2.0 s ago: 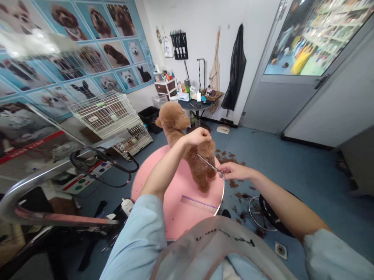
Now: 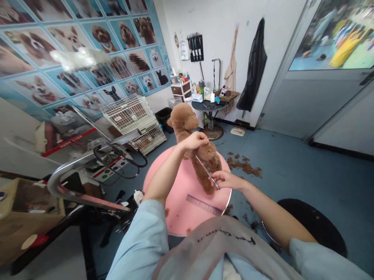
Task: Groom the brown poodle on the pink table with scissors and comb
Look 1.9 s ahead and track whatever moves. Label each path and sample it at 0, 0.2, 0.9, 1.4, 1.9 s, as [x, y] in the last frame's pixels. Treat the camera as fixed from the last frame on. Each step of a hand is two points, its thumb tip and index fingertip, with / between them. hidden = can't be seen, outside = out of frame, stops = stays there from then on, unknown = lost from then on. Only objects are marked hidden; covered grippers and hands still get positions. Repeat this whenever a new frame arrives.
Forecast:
straight silver grooming scissors: [209, 175] [211, 174] [197, 168] [197, 166] [199, 164]
right hand: [216, 187]/[209, 180] [220, 186]/[214, 181] [186, 177]/[192, 172] [183, 167]/[189, 163] [185, 164]/[190, 161]

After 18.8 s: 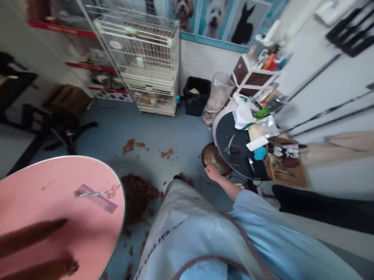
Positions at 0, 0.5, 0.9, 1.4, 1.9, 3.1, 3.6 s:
curved silver grooming scissors: [230, 145] [201, 154] [155, 168] outside outside outside outside

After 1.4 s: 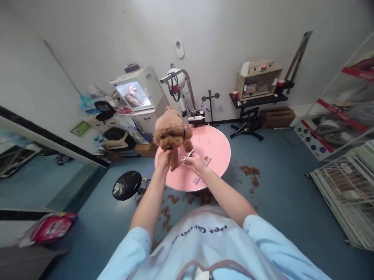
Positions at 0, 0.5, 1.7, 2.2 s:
curved silver grooming scissors: [190, 154] [189, 140] [187, 134] [183, 135]
brown poodle: [174, 135] [176, 128] [177, 123] [176, 124]
left hand: [172, 150]/[170, 151] [172, 149]/[168, 150] [170, 141]/[167, 143] [168, 143]/[165, 144]
right hand: [185, 156]/[188, 155] [180, 145]/[182, 145] [181, 134]/[181, 137] [175, 140]/[177, 138]

